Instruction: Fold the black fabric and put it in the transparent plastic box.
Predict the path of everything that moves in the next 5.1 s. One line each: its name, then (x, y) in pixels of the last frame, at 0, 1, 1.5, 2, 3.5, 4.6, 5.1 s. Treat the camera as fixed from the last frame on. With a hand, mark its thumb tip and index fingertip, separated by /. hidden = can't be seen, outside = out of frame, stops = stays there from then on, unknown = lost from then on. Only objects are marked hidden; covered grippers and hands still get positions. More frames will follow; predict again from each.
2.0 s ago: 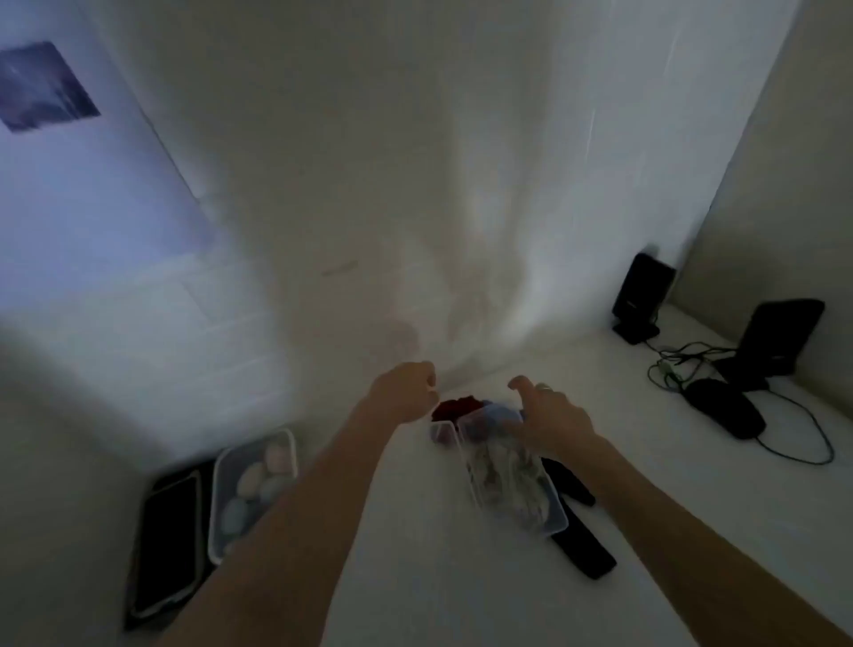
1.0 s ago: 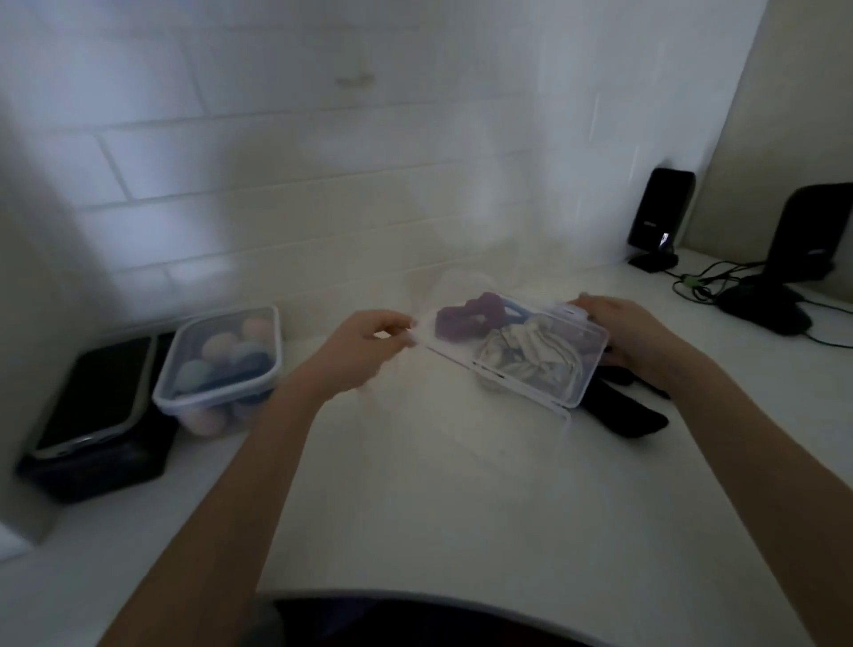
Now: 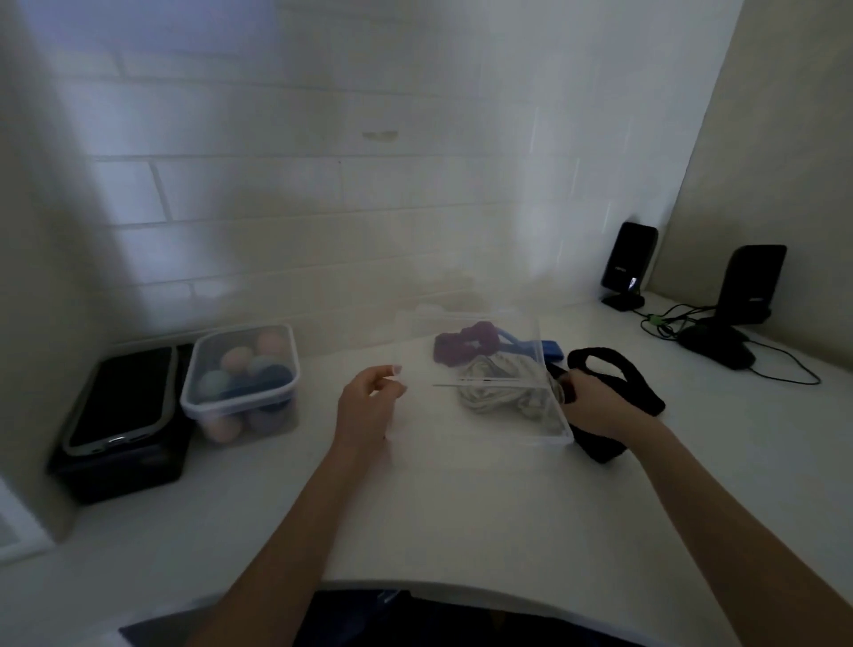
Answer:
transparent plastic box with hinged lid: (477, 394) (530, 408) stops
black fabric band: (594, 440) (527, 332) (513, 347) (514, 351) (507, 355) (509, 357) (497, 366)
left hand: (403, 384)/(405, 367) (523, 334)/(516, 328) (505, 341)/(518, 347) (507, 341)/(518, 345) (511, 373)/(513, 321) (494, 343)/(497, 327) (499, 338)/(504, 323)
right hand: (545, 402)/(558, 402) (519, 304)/(511, 306) (516, 344)/(520, 335) (514, 347)/(535, 343) (527, 350)/(513, 348) (513, 340)/(517, 330) (509, 338)/(512, 338)

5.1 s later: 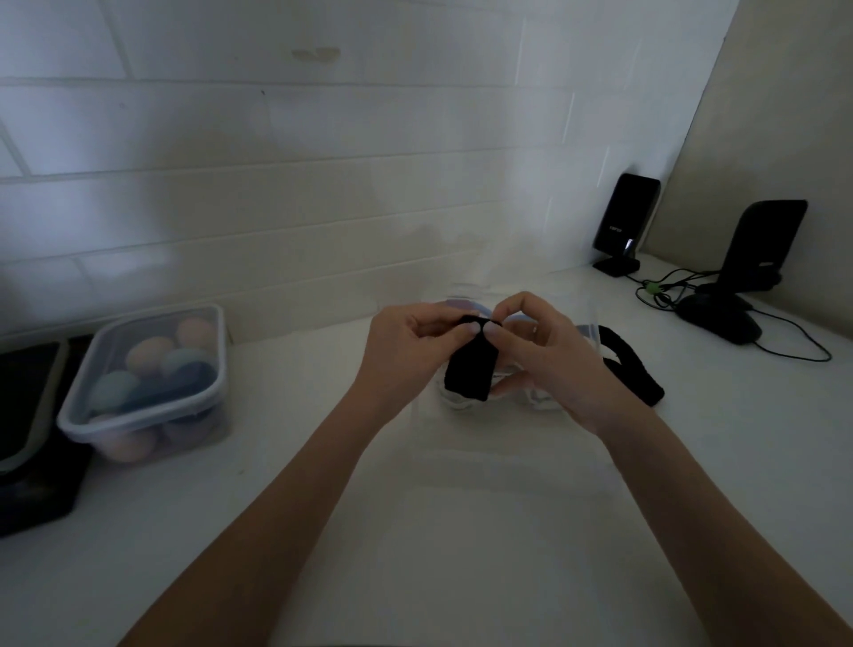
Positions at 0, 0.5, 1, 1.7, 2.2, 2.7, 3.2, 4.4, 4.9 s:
black fabric band: (471, 360) (456, 422) (434, 444) (430, 445) (430, 447) (431, 442) (432, 437) (455, 408) (442, 437)
left hand: (473, 325)/(479, 307) (432, 364)/(432, 364) (421, 392)/(438, 387) (418, 389)/(429, 390) (417, 388)/(429, 384) (417, 388)/(431, 382) (408, 377)/(427, 383) (449, 399)/(451, 376) (421, 438)/(454, 423)
right hand: (485, 326)/(489, 325) (465, 393)/(484, 390) (440, 439)/(439, 416) (428, 435)/(429, 423) (423, 434)/(425, 430) (449, 406)/(438, 390) (554, 360)/(536, 354) (451, 423)/(464, 383) (452, 438)/(445, 417)

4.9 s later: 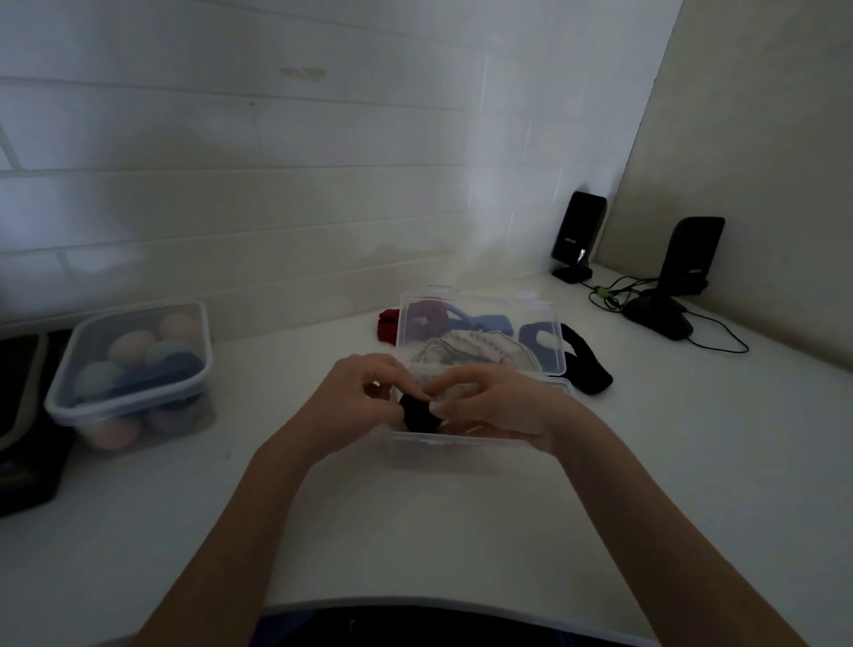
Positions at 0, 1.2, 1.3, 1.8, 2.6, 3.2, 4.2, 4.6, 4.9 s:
black fabric band: (420, 412) (413, 424) (413, 424) (407, 430) stops
black fabric band: (585, 362) (585, 362) (585, 362) (585, 362) (585, 362) (585, 362) (573, 274) (486, 294) (480, 316)
left hand: (401, 416)/(431, 400) (391, 377)/(421, 376) (389, 374)/(419, 376) (395, 377)/(404, 396) (391, 372)/(398, 381) (394, 370)/(394, 381) (502, 309)/(501, 301) (479, 291)/(488, 275) (473, 304)/(490, 303)
right hand: (429, 415)/(422, 398) (533, 296)/(523, 307) (529, 319)/(523, 326) (412, 421)/(410, 396) (412, 428)/(419, 412) (411, 424)/(395, 412) (559, 297)/(578, 286) (473, 313)/(498, 318) (477, 285)/(479, 285)

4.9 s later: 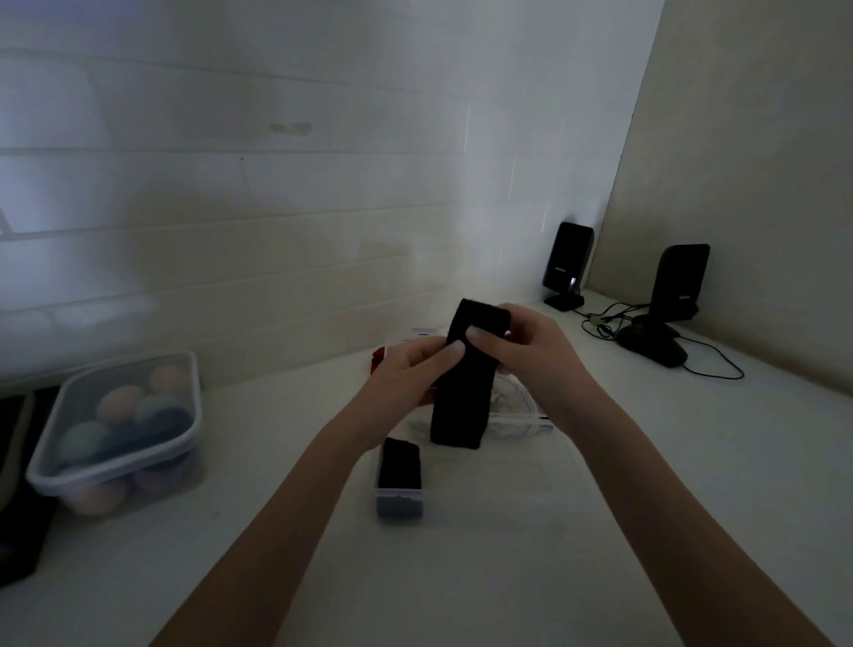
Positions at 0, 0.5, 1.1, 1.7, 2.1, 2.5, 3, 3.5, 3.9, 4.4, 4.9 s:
black fabric band: (468, 374) (457, 337) (435, 364) (450, 374) (459, 431) (440, 470) (436, 475) (435, 480) (445, 469) stops
black fabric band: (550, 407) (550, 407) (550, 407) (550, 407) (550, 407) (550, 407) (550, 407) (550, 407) (551, 405) (552, 403) (560, 377)
left hand: (464, 350)/(481, 348) (446, 355)/(409, 354) (437, 371)/(440, 341) (444, 388)/(459, 353) (414, 389)/(421, 391) (404, 459)/(419, 451) (405, 473)/(426, 450) (417, 461)/(425, 458) (389, 414)/(417, 418) (375, 396)/(401, 389) (386, 404)/(412, 400)
right hand: (467, 330)/(469, 330) (455, 351)/(458, 343) (445, 379)/(442, 379) (455, 342)/(471, 355) (459, 397)/(474, 385) (447, 443)/(446, 446) (427, 476)/(430, 454) (419, 463)/(431, 457) (471, 413)/(455, 416) (544, 406)/(542, 377) (572, 382)/(558, 355)

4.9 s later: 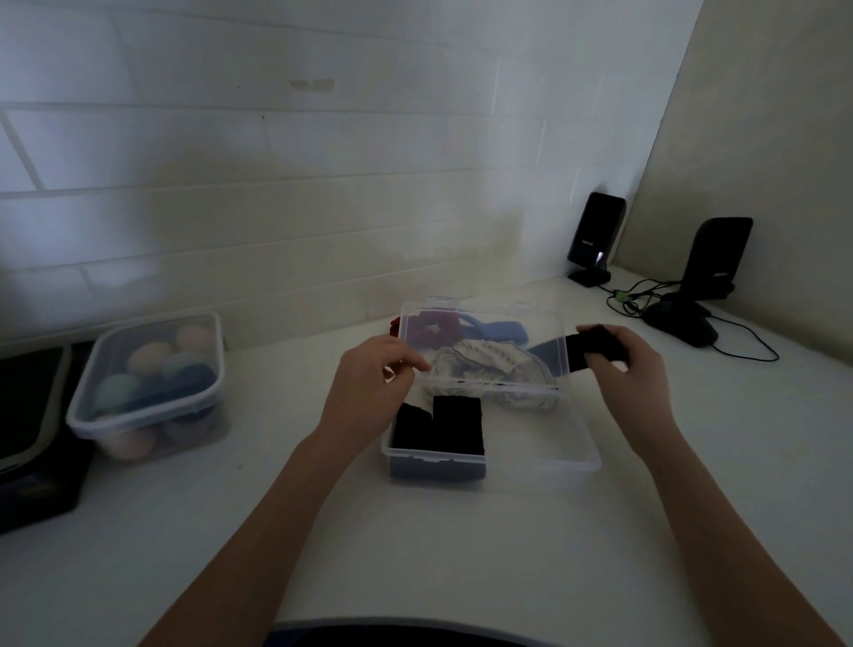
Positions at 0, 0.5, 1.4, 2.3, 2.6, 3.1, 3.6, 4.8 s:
black fabric band: (581, 350) (539, 335) (496, 371) (501, 373) (492, 362) (495, 374) (507, 429) (505, 449)
left hand: (402, 369)/(428, 366) (504, 356)/(502, 303) (491, 350)/(508, 349) (478, 353)/(517, 339) (501, 375)/(503, 317) (504, 389)/(507, 345) (450, 425)/(460, 415) (446, 429)/(489, 437)
right hand: (593, 356)/(580, 328) (565, 297)/(563, 278) (510, 359)/(508, 340) (518, 364)/(496, 345) (546, 355)/(511, 350) (496, 353)/(480, 354) (515, 428)/(514, 405) (496, 447)/(477, 432)

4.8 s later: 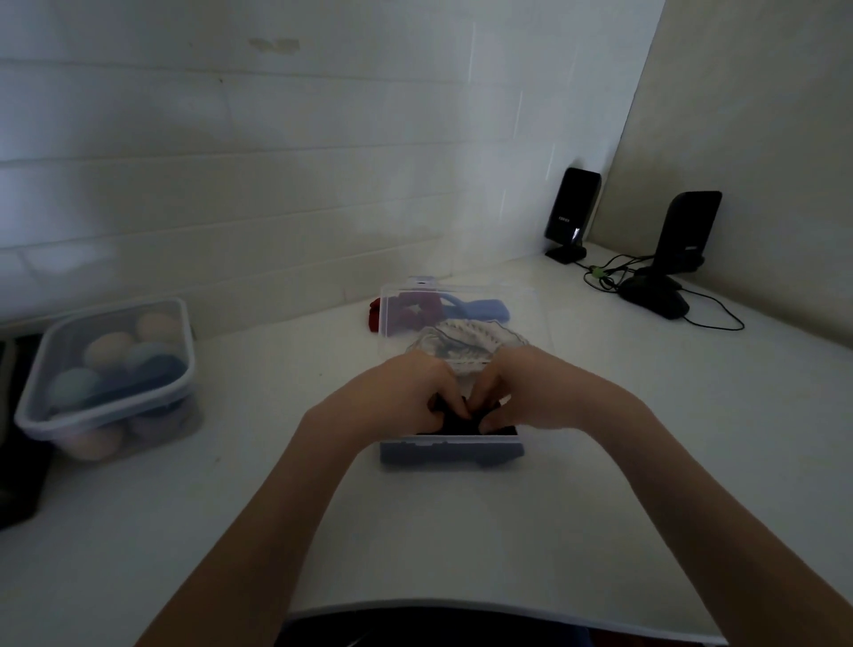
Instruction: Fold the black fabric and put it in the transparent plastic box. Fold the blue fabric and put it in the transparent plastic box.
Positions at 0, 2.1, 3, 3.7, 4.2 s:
blue fabric band: (480, 311) (496, 316) (543, 292) (528, 307) (526, 329)
left hand: (433, 410)/(477, 415) (402, 330)/(423, 333) (559, 298)/(546, 285) (517, 316)/(524, 303) (510, 304)/(516, 299)
right hand: (484, 426)/(464, 411) (540, 350)/(538, 348) (576, 254)/(568, 242) (538, 300)/(520, 289) (552, 318)/(535, 296)

